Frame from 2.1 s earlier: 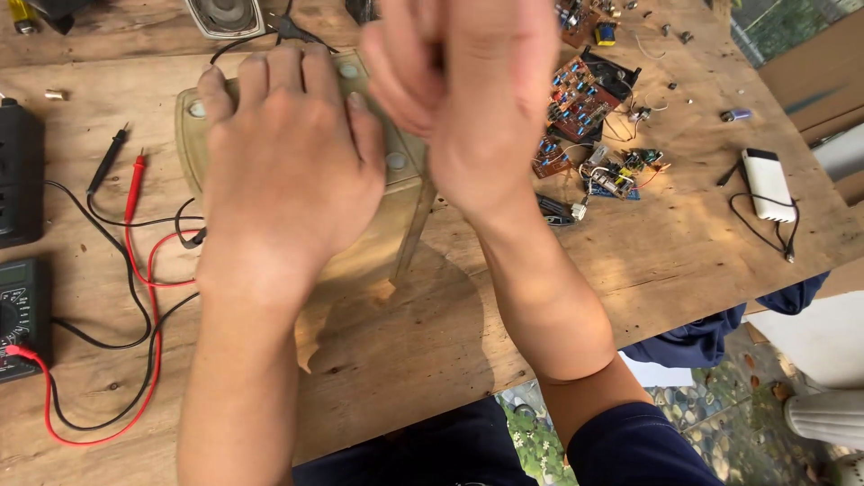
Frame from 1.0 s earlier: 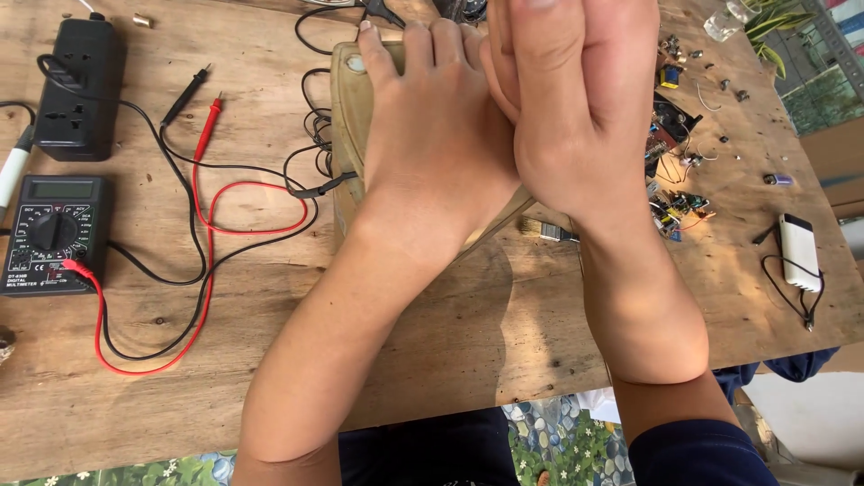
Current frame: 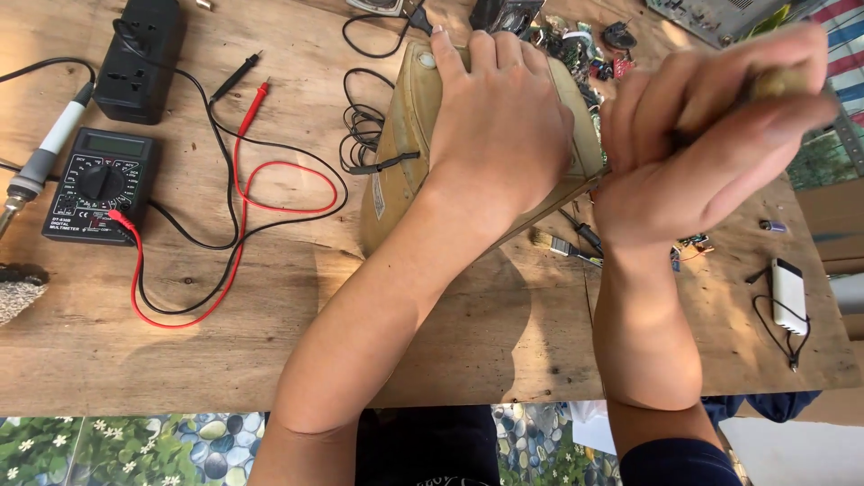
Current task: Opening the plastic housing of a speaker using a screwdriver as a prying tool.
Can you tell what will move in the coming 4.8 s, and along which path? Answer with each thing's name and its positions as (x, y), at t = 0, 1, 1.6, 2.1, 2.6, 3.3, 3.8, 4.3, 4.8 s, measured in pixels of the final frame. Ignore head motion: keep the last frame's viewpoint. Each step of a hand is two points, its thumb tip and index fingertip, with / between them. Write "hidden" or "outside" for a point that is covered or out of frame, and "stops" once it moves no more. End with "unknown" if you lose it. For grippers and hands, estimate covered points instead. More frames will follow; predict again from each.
beige plastic speaker housing: (473, 146) (491, 151) (494, 138) (494, 130) (493, 132) (489, 145) (492, 142) stops
clear-handled screwdriver: (702, 128) (696, 287) (604, 254) (575, 245) (588, 249) (640, 272) (583, 274) (571, 265) (572, 265)
left hand: (559, 102)/(524, 59) (566, 96)/(524, 62) (558, 97)/(522, 52) (558, 95)/(525, 36) (559, 97)/(522, 40) (556, 97)/(522, 55) stops
right hand: (796, 126)/(707, 94) (787, 390)/(708, 311) (677, 342)/(614, 312) (596, 361)/(547, 307) (654, 356)/(579, 316) (741, 363)/(659, 314) (614, 408)/(585, 326) (586, 378)/(561, 323) (578, 372)/(552, 319)

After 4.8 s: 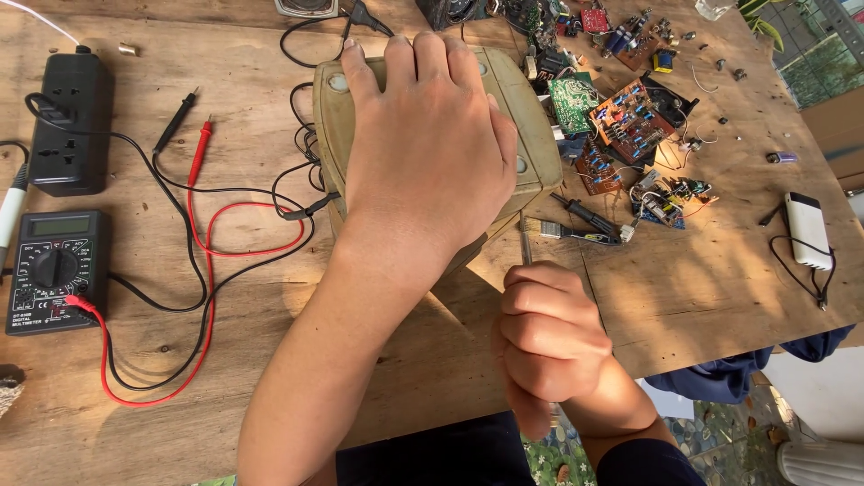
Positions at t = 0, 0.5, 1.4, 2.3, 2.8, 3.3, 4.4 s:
beige plastic speaker housing: (432, 157) (433, 161) (428, 161) (432, 171) (433, 167) (442, 180) (448, 168)
clear-handled screwdriver: (533, 297) (530, 307) (596, 285) (576, 321) (614, 220) outside (786, 227)
left hand: (491, 106)/(446, 52) (486, 103)/(454, 68) (487, 104)/(441, 46) (485, 107)/(441, 51) (487, 109)/(443, 57) (482, 108)/(463, 86) (489, 111)/(473, 70)
right hand: (546, 440)/(524, 355) (523, 431)/(503, 353) (702, 346)/(605, 322) (590, 358)/(554, 344) (759, 201)/(667, 239) outside outside/(785, 241)

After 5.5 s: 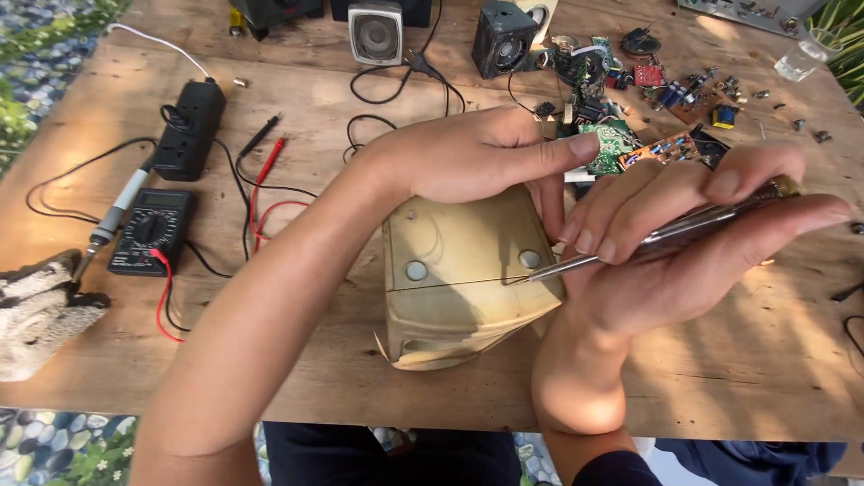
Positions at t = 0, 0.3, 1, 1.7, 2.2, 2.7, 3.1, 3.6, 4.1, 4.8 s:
beige plastic speaker housing: (466, 257) (463, 271) (435, 326) (445, 286) (442, 279) (433, 273) (439, 279) (436, 279) (432, 273) (423, 266)
clear-handled screwdriver: (661, 235) (531, 200) (462, 208) (478, 174) (506, 232) (483, 182) (478, 183) (454, 205) (472, 226) (522, 280)
left hand: (596, 149)/(559, 244) (517, 178)/(523, 211) (389, 120)/(439, 168) (503, 225)/(442, 229) (507, 292)/(462, 280) (496, 253)/(429, 257) (505, 230)/(440, 238) (433, 178)/(439, 196) (350, 170)/(409, 238) (345, 161)/(396, 234)
right hand: (817, 234)/(712, 178) (613, 125)/(558, 113) (472, 70)/(462, 89) (474, 52)/(453, 78) (517, 186)/(529, 156) (498, 63)/(503, 83) (482, 51)/(486, 87) (427, 74)/(441, 112) (507, 106)/(514, 117) (605, 278)/(611, 230)

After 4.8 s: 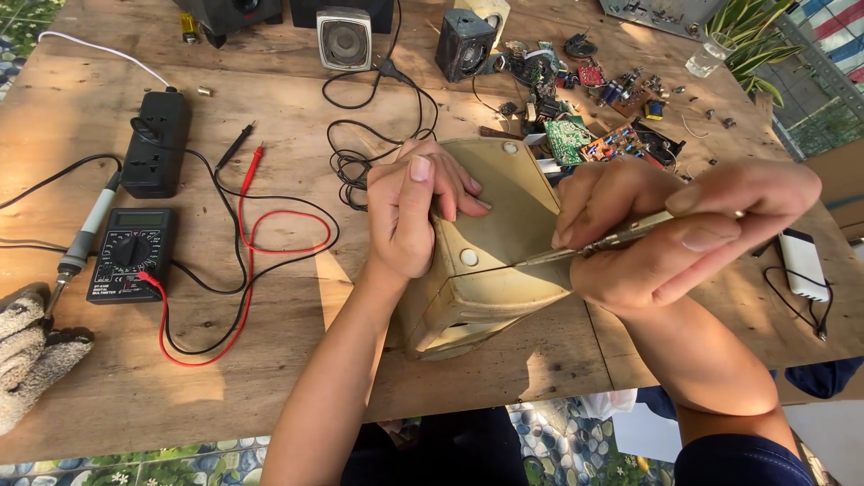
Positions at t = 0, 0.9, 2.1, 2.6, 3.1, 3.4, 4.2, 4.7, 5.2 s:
beige plastic speaker housing: (489, 246) (493, 215) (476, 217) (471, 220) (465, 220) (471, 219) stops
clear-handled screwdriver: (624, 235) (630, 318) (597, 207) (618, 285) (589, 188) (512, 169) (543, 175) (543, 178) (558, 189)
right hand: (702, 222)/(694, 189) (725, 359)/(602, 327) (672, 172)/(670, 180) (726, 305)/(698, 289) (653, 109)/(634, 107) (514, 69)/(509, 106) (572, 90)/(567, 110) (579, 105)/(571, 117) (606, 130)/(604, 141)

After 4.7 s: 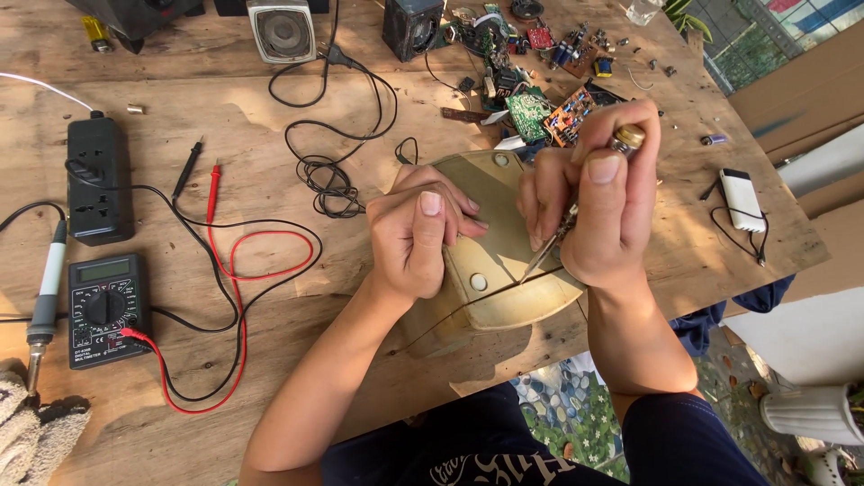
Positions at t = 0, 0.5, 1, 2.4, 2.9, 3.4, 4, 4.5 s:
beige plastic speaker housing: (489, 248) (490, 243) (495, 260) (488, 262) (482, 261) (479, 259) (477, 273) (482, 261)
clear-handled screwdriver: (568, 219) (584, 228) (505, 201) (554, 199) (567, 202) (585, 212) (499, 190) (542, 202)
right hand: (603, 157)/(586, 155) (632, 183)/(618, 175) (476, 120)/(456, 95) (552, 144)/(530, 132) (567, 165)/(546, 151) (590, 185)/(570, 171) (484, 152)/(467, 151) (535, 173)/(513, 167)

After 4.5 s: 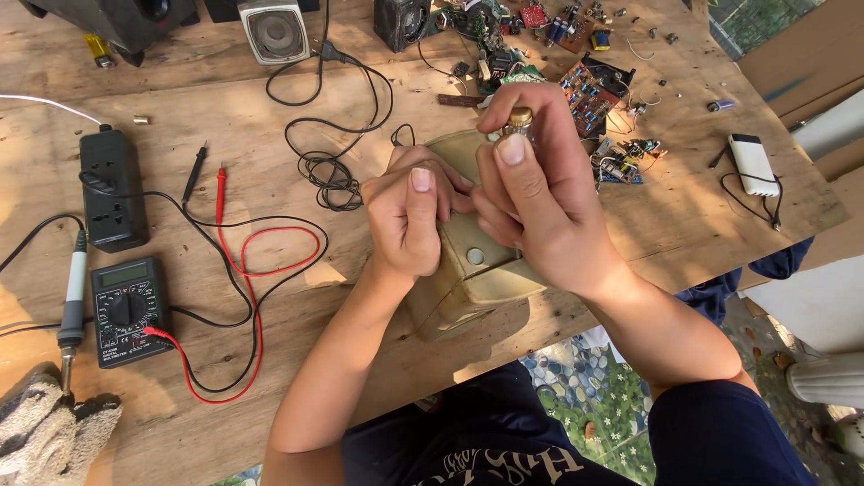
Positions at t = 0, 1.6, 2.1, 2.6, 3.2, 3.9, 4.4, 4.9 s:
beige plastic speaker housing: (473, 236) (467, 277) (461, 232) (454, 206) (437, 183) (435, 186) (444, 199) (447, 209)
clear-handled screwdriver: (518, 169) (457, 204) (461, 144) (475, 137) (492, 129) (511, 103) (539, 88) (541, 102)
left hand: (423, 173)/(444, 222) (534, 301)/(494, 273) (535, 236)/(479, 224) (485, 209)/(467, 168) (460, 188)/(458, 156) (455, 186)/(456, 159) (458, 191)/(458, 163) (457, 193)/(462, 166)
right hand: (507, 140)/(489, 138) (431, 182)/(413, 200) (452, 158)/(472, 165) unknown

